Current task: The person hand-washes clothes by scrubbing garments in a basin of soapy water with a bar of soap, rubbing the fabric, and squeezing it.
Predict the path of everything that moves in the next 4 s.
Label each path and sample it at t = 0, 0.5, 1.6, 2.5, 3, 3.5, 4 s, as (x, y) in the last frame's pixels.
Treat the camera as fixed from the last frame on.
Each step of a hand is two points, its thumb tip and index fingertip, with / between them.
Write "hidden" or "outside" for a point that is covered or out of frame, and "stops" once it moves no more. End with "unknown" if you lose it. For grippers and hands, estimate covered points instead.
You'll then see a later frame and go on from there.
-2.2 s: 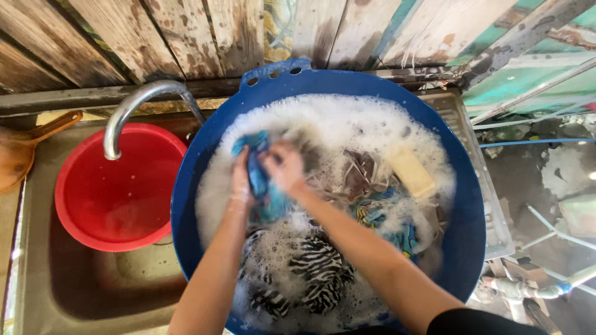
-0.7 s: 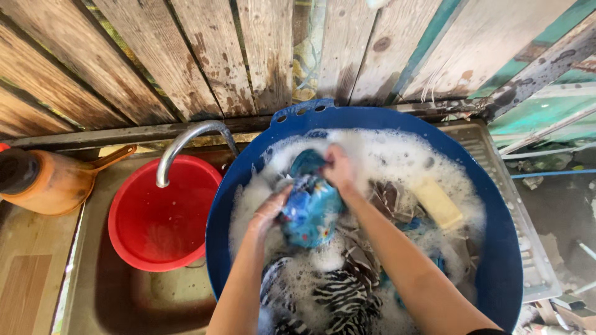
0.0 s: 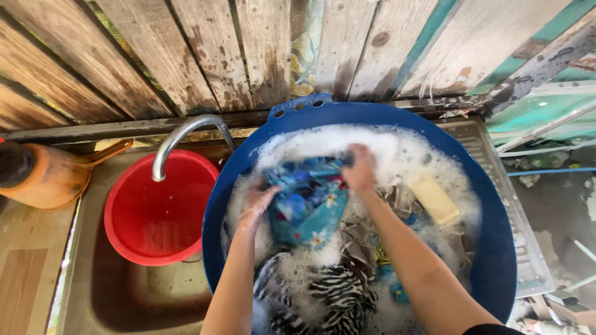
blue cartoon-print garment with flowers: (305, 200) (299, 203) (295, 218) (287, 219) (295, 206) (296, 212) (296, 234)
left hand: (282, 188)/(274, 182) (270, 187)/(267, 187) (275, 186)/(283, 188) (267, 179)/(281, 182) (252, 177)/(266, 173) (255, 182)/(270, 180) (271, 199)/(282, 196)
right hand: (340, 165)/(345, 154) (319, 173)/(325, 158) (297, 175)/(300, 167) (277, 198)/(282, 194) (313, 158)/(324, 146) (315, 174)/(315, 169) (273, 211)/(273, 197)

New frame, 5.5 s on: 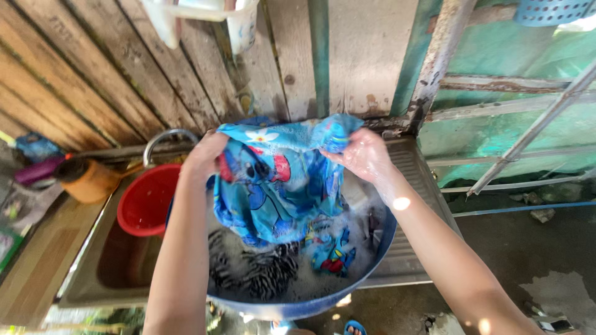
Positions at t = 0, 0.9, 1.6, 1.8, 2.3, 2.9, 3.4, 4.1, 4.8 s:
blue cartoon-print garment with flowers: (277, 181) (306, 202) (290, 210) (302, 205) (280, 201) (299, 199) (296, 203) (282, 199) (307, 197)
cream rectangular soap bar: (354, 194) (257, 211) (321, 189) (252, 204) (333, 226) (260, 205) (261, 206) (331, 159) (243, 214)
left hand: (236, 130)/(247, 139) (267, 230)/(258, 229) (237, 205)/(245, 205) (235, 209)/(245, 210) (260, 236)/(264, 235) (249, 199)/(258, 201) (240, 212)/(248, 218) (248, 197)/(260, 201) (239, 223)/(244, 229)
right hand: (359, 129)/(343, 122) (264, 223)/(249, 205) (307, 201)/(311, 181) (259, 213)/(260, 194) (320, 230)/(336, 217) (267, 209)/(260, 191) (267, 221)/(266, 194) (323, 179)/(329, 157) (256, 229)/(246, 202)

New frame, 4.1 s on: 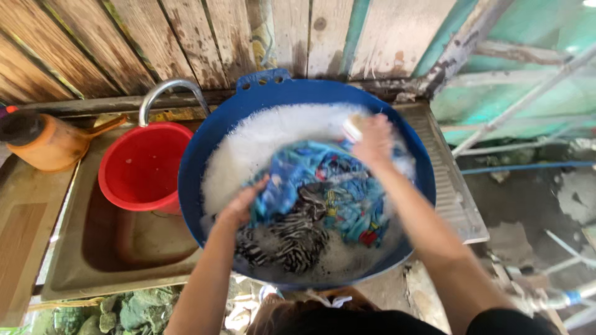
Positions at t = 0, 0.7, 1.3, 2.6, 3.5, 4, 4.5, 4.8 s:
blue cartoon-print garment with flowers: (303, 175) (323, 171) (320, 183) (297, 183) (298, 177) (308, 175) (303, 181) (301, 182)
cream rectangular soap bar: (357, 128) (256, 192) (362, 159) (350, 150) (292, 157) (373, 146) (307, 145) (340, 149)
left hand: (262, 172)/(274, 177) (245, 201)/(250, 208) (304, 216)/(296, 210) (260, 208)/(264, 196) (237, 188)/(247, 193) (274, 221)/(272, 213) (272, 178)/(279, 185) (254, 190)/(264, 195)
right hand: (350, 151)/(359, 127) (277, 211)/(263, 180) (368, 169)/(378, 143) (355, 160)/(345, 126) (304, 174)/(299, 161) (376, 163)/(382, 129) (316, 167)/(312, 141) (338, 162)/(323, 137)

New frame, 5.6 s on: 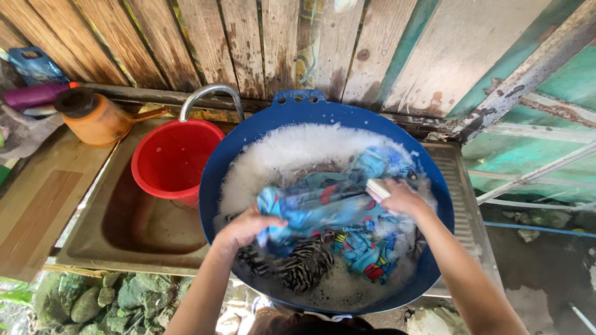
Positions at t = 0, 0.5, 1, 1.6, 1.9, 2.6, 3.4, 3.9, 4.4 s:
blue cartoon-print garment with flowers: (321, 203) (315, 194) (303, 197) (278, 194) (281, 189) (297, 179) (281, 200) (279, 199) (278, 191)
cream rectangular soap bar: (379, 191) (388, 190) (393, 223) stops
left hand: (281, 221)/(279, 204) (297, 204)/(289, 180) (320, 217)/(315, 192) (287, 177)/(291, 173) (271, 156)/(271, 158) (294, 177)/(295, 160) (272, 172)/(277, 174) (281, 180)/(287, 183) (285, 179)/(281, 174)
right hand: (381, 203)/(388, 170) (377, 201)/(391, 169) (352, 207)/(361, 185) (286, 170)/(287, 155) (297, 150)/(294, 146) (300, 205)/(306, 196) (285, 169)/(291, 162) (269, 183)/(276, 177) (279, 165)/(283, 161)

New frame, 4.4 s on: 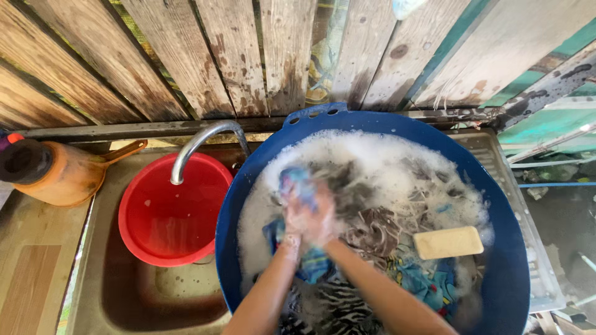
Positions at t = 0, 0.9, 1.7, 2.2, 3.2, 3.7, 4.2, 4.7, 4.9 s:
blue cartoon-print garment with flowers: (300, 219) (303, 233) (310, 205) (304, 162) (337, 225) (320, 215) (316, 216) (313, 216) (322, 218)
left hand: (302, 196)/(294, 187) (314, 202)/(311, 202) (299, 205)/(294, 187) (299, 178)/(297, 161) (323, 218)/(321, 203) (299, 192)/(297, 187) (295, 193)/(299, 190) (298, 194)/(302, 192) (302, 190)/(306, 196)
right hand: (302, 193)/(305, 186) (298, 225)/(295, 215) (329, 190)/(338, 182) (316, 164)/(327, 159) (338, 169)/(336, 159) (309, 174)/(312, 171) (292, 203)/(294, 192) (294, 218)/(292, 210) (305, 192)/(303, 189)

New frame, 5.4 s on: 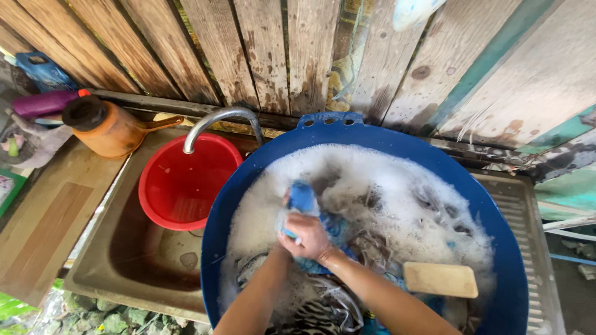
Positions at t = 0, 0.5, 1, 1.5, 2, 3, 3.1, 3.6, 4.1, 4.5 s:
blue cartoon-print garment with flowers: (312, 225) (324, 222) (334, 234) (333, 239) (333, 238) (318, 217) (314, 217) (317, 221) (320, 226) (312, 231)
left hand: (303, 201)/(308, 201) (298, 194)/(291, 186) (317, 202)/(318, 200) (304, 204)/(319, 204) (310, 201)/(321, 204) (290, 189)/(300, 193) (285, 189)/(298, 189) (293, 188)/(300, 193) (290, 192)/(309, 196) (303, 206)/(309, 208)
right hand: (289, 231)/(290, 222) (322, 187)/(325, 182) (333, 191)/(333, 187) (303, 224)/(307, 217) (303, 212)/(307, 211) (332, 192)/(334, 178) (315, 198)/(315, 192) (326, 186)/(331, 177) (330, 199)/(334, 200) (286, 229)/(287, 227)

